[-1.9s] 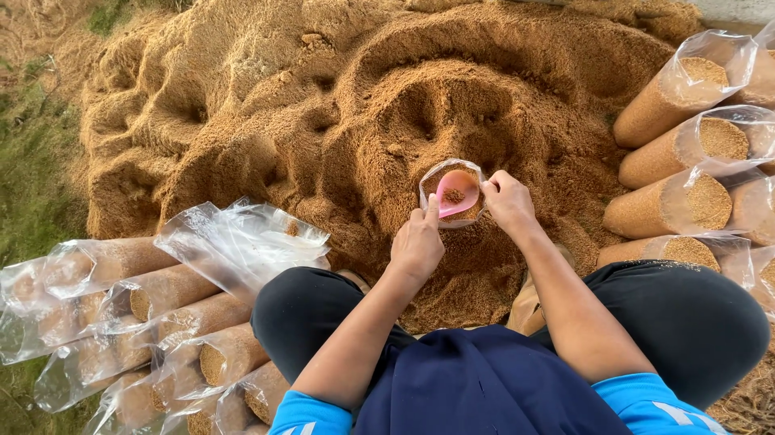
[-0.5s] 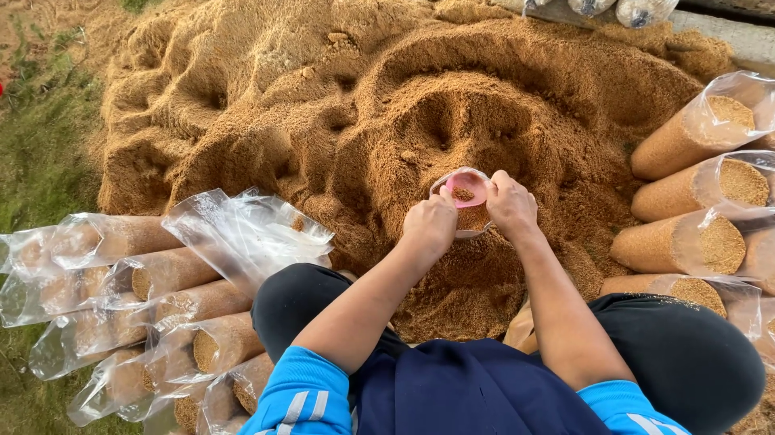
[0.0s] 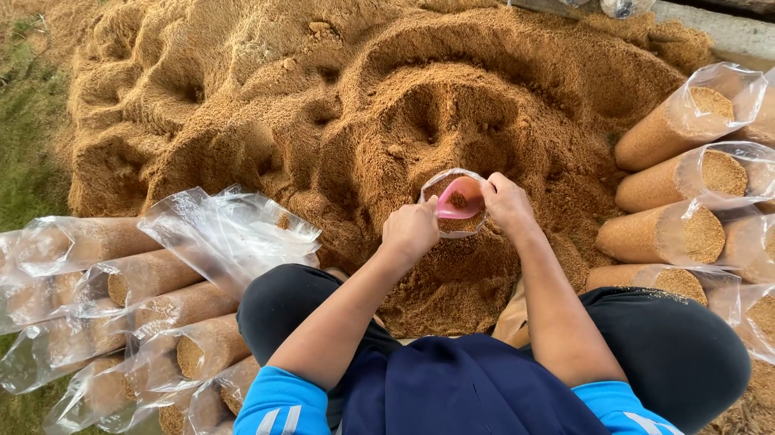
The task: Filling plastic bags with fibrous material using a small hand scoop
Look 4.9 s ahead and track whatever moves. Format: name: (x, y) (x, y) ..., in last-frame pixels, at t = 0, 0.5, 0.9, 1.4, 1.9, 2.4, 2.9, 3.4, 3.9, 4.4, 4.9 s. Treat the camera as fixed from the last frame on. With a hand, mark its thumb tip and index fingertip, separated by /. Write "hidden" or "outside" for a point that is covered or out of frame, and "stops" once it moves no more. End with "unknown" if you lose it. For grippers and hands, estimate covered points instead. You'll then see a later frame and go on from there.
left hand: (429, 214)/(432, 202) (427, 214)/(431, 201) (431, 218)/(436, 205) (429, 209)/(436, 202) (432, 205)/(439, 197) (433, 203)/(434, 187) (433, 209)/(433, 204) (472, 237)/(467, 226) (429, 194)/(416, 190) (421, 197)/(428, 174) (414, 195)/(425, 168)
right hand: (480, 185)/(483, 198) (487, 189)/(487, 199) (485, 186)/(485, 198) (482, 195)/(487, 207) (484, 197)/(485, 210) (484, 195)/(485, 210) (483, 195)/(484, 207) (463, 214)/(474, 214) (489, 221)/(495, 214) (472, 200)/(475, 201) (464, 204)/(464, 193)

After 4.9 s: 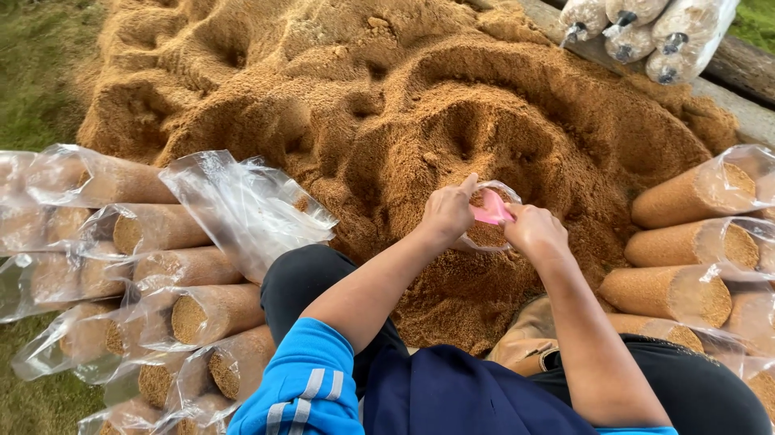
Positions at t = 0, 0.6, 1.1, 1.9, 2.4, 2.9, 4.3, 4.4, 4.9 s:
pink plastic scoop: (490, 210) (490, 217) (493, 226) (506, 225) (511, 219) (497, 218) (489, 212) (490, 212) (499, 224)
clear plastic bag of sawdust: (487, 219) (489, 215) (493, 211) (498, 214) (500, 215) (502, 217) (493, 212) (495, 213) (500, 212)
left hand: (462, 203)/(476, 179) (462, 200)/(476, 173) (466, 220)/(477, 180) (467, 221)/(482, 181) (468, 223)/(479, 181) (471, 222)/(481, 181) (468, 213)/(474, 174) (467, 213)/(476, 178) (468, 219)/(478, 180)
right hand: (506, 221)/(505, 211) (513, 231)/(505, 216) (513, 235)/(507, 220) (540, 216)/(520, 211) (543, 222)/(533, 211) (530, 229)/(520, 216) (516, 221)/(505, 210) (514, 220)/(508, 209) (530, 226)/(519, 217)

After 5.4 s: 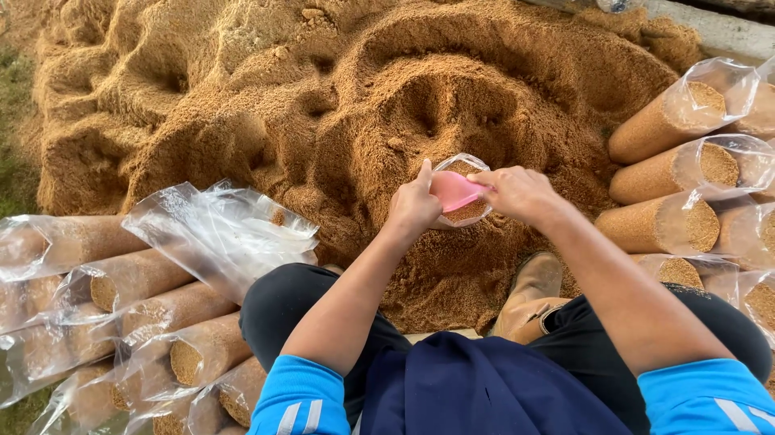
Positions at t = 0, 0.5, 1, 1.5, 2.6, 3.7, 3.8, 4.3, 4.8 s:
pink plastic scoop: (455, 190) (456, 186) (457, 183) (448, 185) (458, 204) (472, 182) (474, 169) (469, 167) (460, 199)
left hand: (430, 203)/(432, 164) (432, 205)/(434, 159) (430, 212)/(435, 170) (427, 204)/(429, 156) (427, 201)/(434, 155) (426, 199)/(423, 158) (429, 200)/(424, 162) (471, 216)/(468, 194) (427, 228)/(428, 202)
right hand: (484, 186)/(473, 180) (484, 185)/(474, 178) (485, 194)/(479, 186) (474, 195)/(465, 187) (486, 202)/(476, 196) (513, 184)/(499, 176) (515, 181)/(506, 171) (460, 204)/(463, 199) (482, 197)/(482, 205)

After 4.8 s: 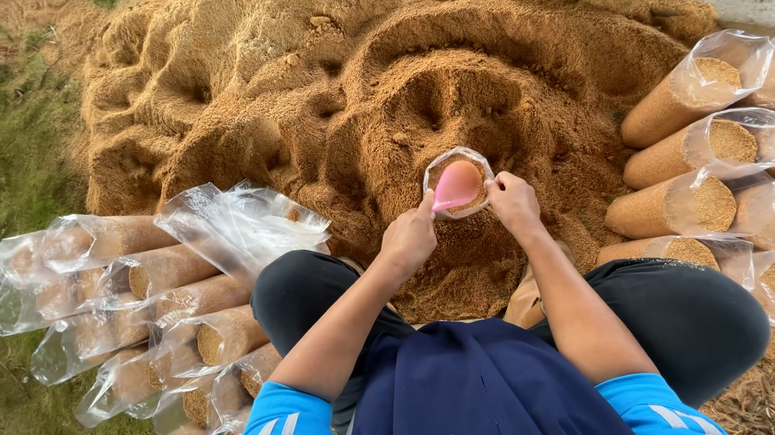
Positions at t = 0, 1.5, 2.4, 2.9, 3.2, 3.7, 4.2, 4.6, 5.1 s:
left hand: (424, 217)/(427, 192) (448, 196)/(448, 172) (450, 193)/(449, 178) (445, 194)/(441, 174) (446, 195)/(441, 175) (440, 191)/(436, 178) (446, 192)/(439, 180) stops
right hand: (487, 187)/(488, 195) (486, 171)/(487, 186) (478, 166)/(485, 177) (475, 159)/(480, 172) (469, 161)/(476, 170) (466, 161)/(475, 166) (472, 159)/(473, 166) (471, 159)/(475, 165) (483, 171)/(486, 179)

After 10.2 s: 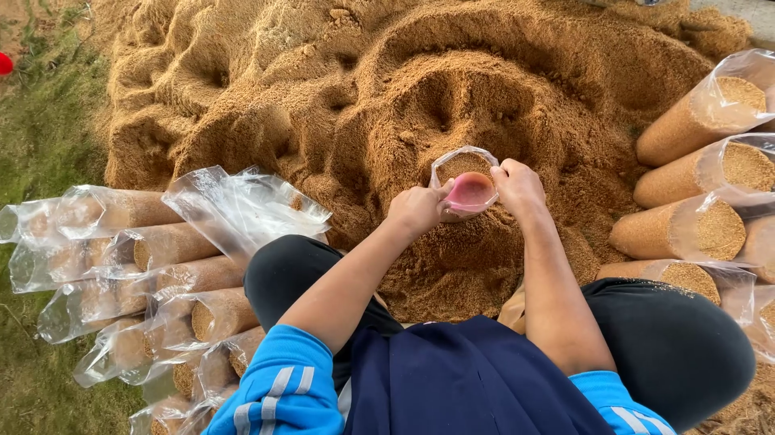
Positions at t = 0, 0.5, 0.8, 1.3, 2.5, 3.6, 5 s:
pink plastic scoop: (469, 192) (465, 196) (456, 174) (473, 159) (464, 186) (459, 180) (454, 184)
clear plastic bag of sawdust: (465, 182) (464, 186) (465, 188) (461, 192) (454, 192) stops
left hand: (449, 203)/(448, 193) (441, 202)/(443, 194) (442, 201)/(445, 169) (456, 187)/(465, 187) (427, 192)/(431, 177) (427, 197)/(424, 173) (426, 196)/(424, 171)
right hand: (492, 173)/(495, 186) (492, 174)/(495, 188) (495, 174)/(500, 186) (488, 185)/(471, 192) (471, 205)/(475, 201) (477, 192)/(474, 201) (461, 201)/(467, 204)

